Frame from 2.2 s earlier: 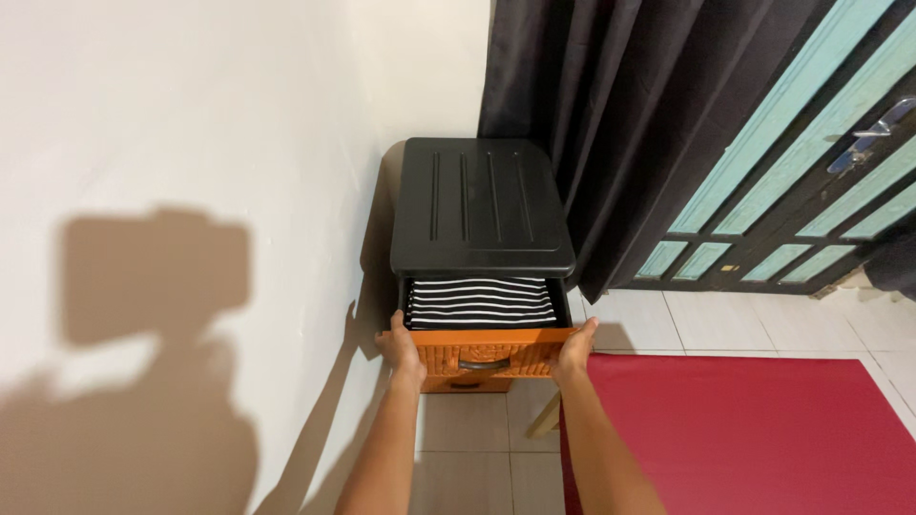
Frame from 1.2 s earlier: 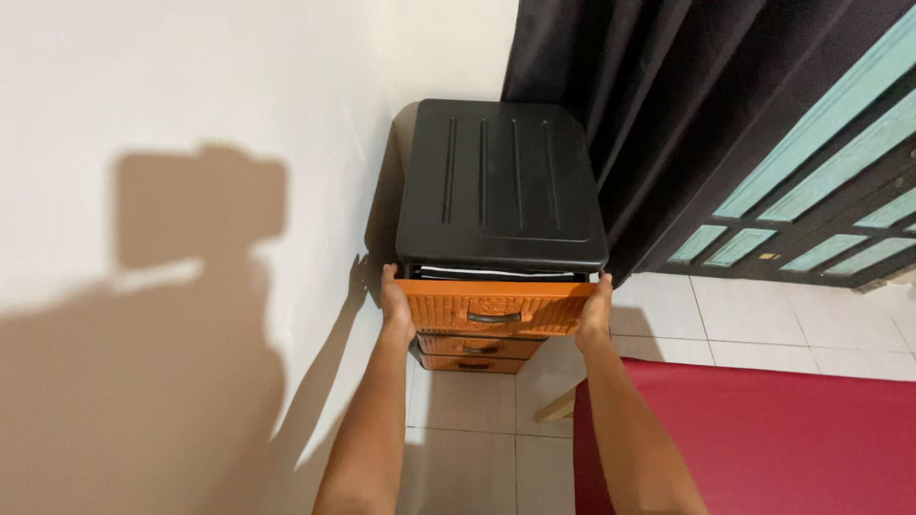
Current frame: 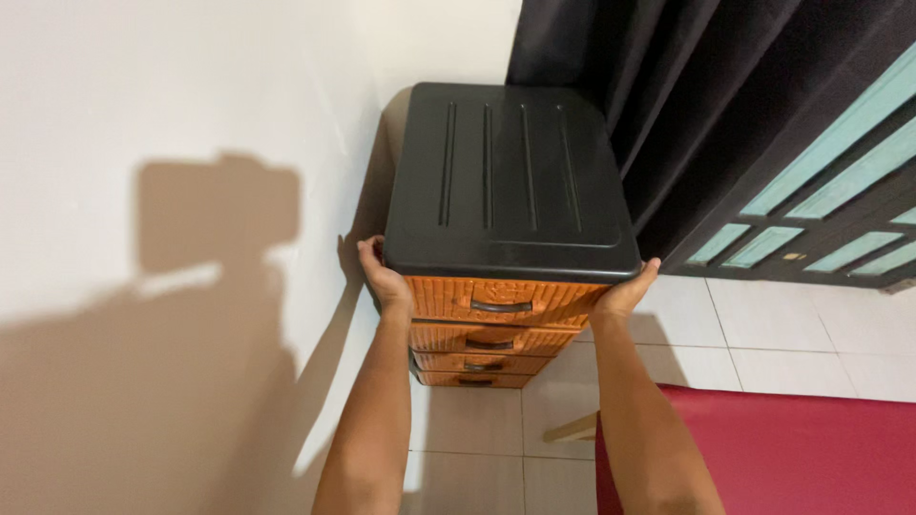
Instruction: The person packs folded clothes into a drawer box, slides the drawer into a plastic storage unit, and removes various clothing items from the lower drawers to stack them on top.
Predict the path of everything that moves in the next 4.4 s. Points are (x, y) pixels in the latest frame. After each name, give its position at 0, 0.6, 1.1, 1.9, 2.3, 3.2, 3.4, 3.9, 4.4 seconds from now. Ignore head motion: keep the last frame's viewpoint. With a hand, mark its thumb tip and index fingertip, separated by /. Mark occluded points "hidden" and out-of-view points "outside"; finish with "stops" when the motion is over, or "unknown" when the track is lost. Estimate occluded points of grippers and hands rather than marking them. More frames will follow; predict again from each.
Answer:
orange-fronted plastic drawer: (490, 340) (490, 340) (487, 356) (497, 354) (498, 363) (497, 375) (494, 375) (492, 407) (493, 418)
left hand: (361, 244)/(387, 240) (379, 300)/(394, 281) (418, 332)/(398, 315) (416, 353)/(403, 347) (419, 368)/(406, 359) (419, 372)/(403, 325) (422, 374)/(404, 323) (417, 427)/(411, 358) (427, 427)/(440, 365)
right hand: (658, 263)/(626, 243) (578, 336)/(587, 332) (484, 381)/(486, 353) (478, 386)/(487, 378) (482, 402)/(489, 393) (580, 361)/(591, 332) (576, 379)/(593, 332) (581, 432)/(587, 370) (545, 430)/(556, 414)

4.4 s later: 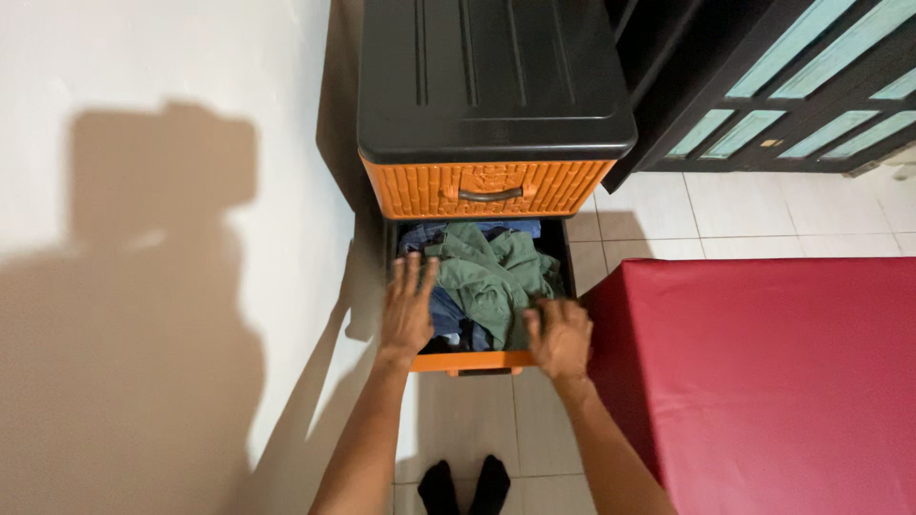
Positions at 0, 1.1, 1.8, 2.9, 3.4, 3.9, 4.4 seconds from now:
green shorts: (494, 278) (559, 212) outside (498, 1) outside outside outside
left hand: (425, 319)/(434, 256) (493, 98)/(524, 70) outside (419, 92)/(412, 88) (429, 96)/(421, 79) (423, 133)/(423, 104) (438, 313)/(438, 302)
right hand: (542, 313)/(552, 297) (625, 201)/(623, 204) (754, 7)/(779, 25) (578, 102)/(588, 82) (575, 119)/(583, 98) (608, 115)/(618, 92) (550, 289)/(559, 283)

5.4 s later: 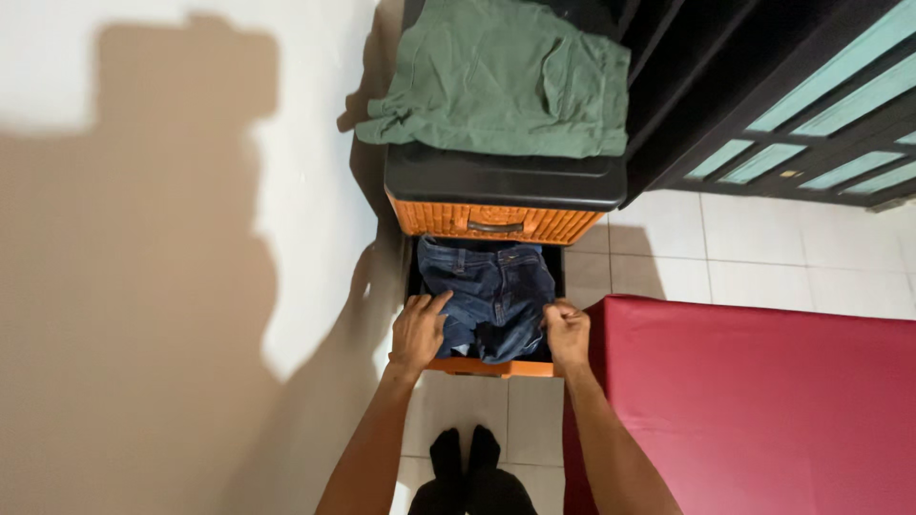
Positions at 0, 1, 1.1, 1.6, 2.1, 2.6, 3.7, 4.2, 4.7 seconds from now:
dark blue jeans: (488, 298) (664, 302) (653, 316) (857, 61) outside (520, 84) stops
left hand: (444, 318)/(449, 291) (533, 368)/(470, 230) (553, 384)/(487, 246) (493, 226)/(487, 172) outside (415, 149)/(436, 83) (427, 246)/(426, 220) (444, 287)/(440, 278) (451, 254)/(440, 244)
right hand: (547, 312)/(548, 326) (749, 161)/(759, 214) (774, 152)/(793, 212) outside outside (582, 141)/(594, 145) (574, 237)/(584, 228) (536, 290)/(543, 282) (526, 266)/(533, 265)

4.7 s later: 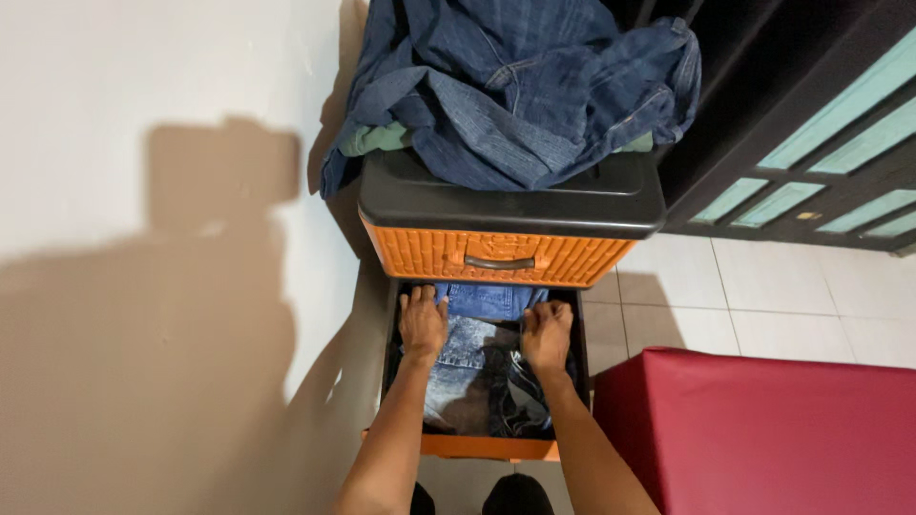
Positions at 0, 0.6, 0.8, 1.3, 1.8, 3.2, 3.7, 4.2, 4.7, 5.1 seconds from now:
blue elastic-waist denim shorts: (488, 302) (518, 323) (578, 316) outside (557, 74) (585, 81) stops
acid-wash jeans: (479, 375) (479, 375) (479, 375) (479, 375) (479, 375) (479, 375) (485, 371) (511, 373) (643, 352) outside
left hand: (444, 300)/(431, 289) (457, 315)/(448, 304) (488, 289)/(460, 245) outside (481, 82)/(458, 63) (452, 356)/(452, 340) (440, 396)/(416, 352) (456, 362)/(452, 340) (558, 267)/(518, 237) outside
right hand: (529, 312)/(537, 311) (593, 328)/(581, 327) (680, 301)/(659, 290) outside (672, 49)/(707, 48) (558, 363)/(565, 345) (513, 392)/(527, 377) (571, 356)/(573, 347) (859, 246)/(813, 251) outside

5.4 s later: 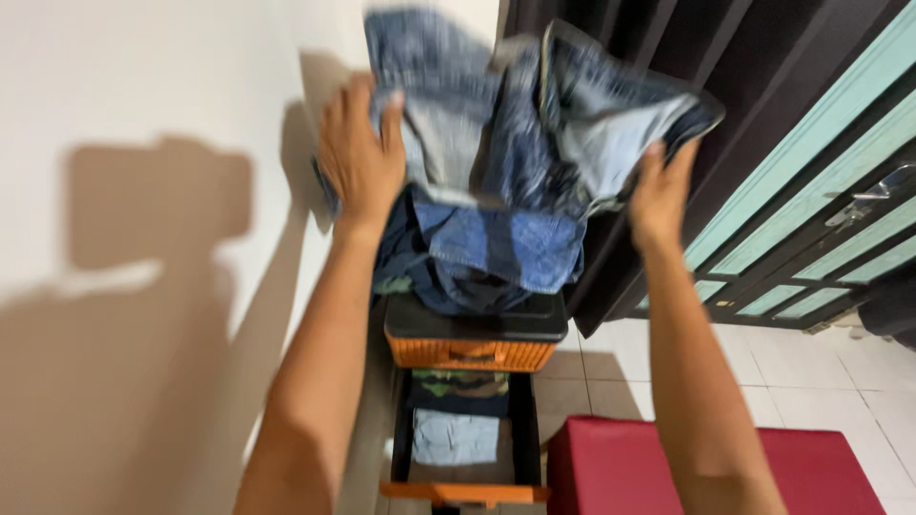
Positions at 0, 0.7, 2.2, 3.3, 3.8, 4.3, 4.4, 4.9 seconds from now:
acid-wash jeans: (518, 126) (500, 240) (581, 239) stops
pale whitish-blue jeans: (455, 438) (455, 438) (454, 425) (525, 363) (556, 347) (537, 192) (521, 170) (474, 239)
left hand: (399, 102)/(372, 92) (404, 268)/(397, 235) (434, 459)/(427, 436) (506, 360)/(544, 348) (501, 356)/(476, 299) (401, 159)/(409, 156) (388, 102)/(390, 104) (425, 235)/(407, 204)
right hand: (655, 141)/(695, 113) (590, 272)/(645, 266) (475, 438)/(478, 424) (513, 359)/(543, 314) (578, 264)/(599, 220) (643, 66)/(675, 53) (618, 72)/(654, 57) (511, 245)/(531, 209)

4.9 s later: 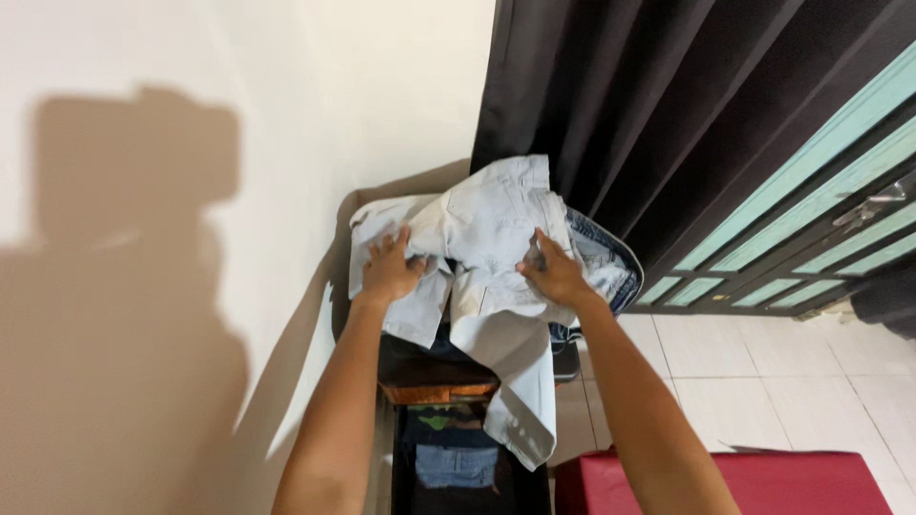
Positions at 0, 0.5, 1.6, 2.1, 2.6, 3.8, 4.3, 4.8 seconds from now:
pale whitish-blue jeans: (479, 265) (478, 268) (479, 239) (467, 280) stops
medium-blue faded jeans: (457, 466) (457, 466) (457, 466) (457, 466) (457, 466) (457, 453) (511, 447) (571, 379)
left hand: (426, 263)/(404, 227) (464, 336)/(446, 343) (382, 248)/(386, 228) (390, 306)/(393, 265) (426, 475)/(430, 465) (415, 469)/(431, 440) (432, 428)/(423, 396) (483, 433)/(478, 405)
right hand: (520, 270)/(540, 229) (545, 290)/(542, 265) (550, 288)/(543, 267) (571, 320)/(574, 281) (518, 455)/(513, 444) (480, 480)/(482, 465) (534, 445)/(547, 430) (734, 342)/(726, 346)

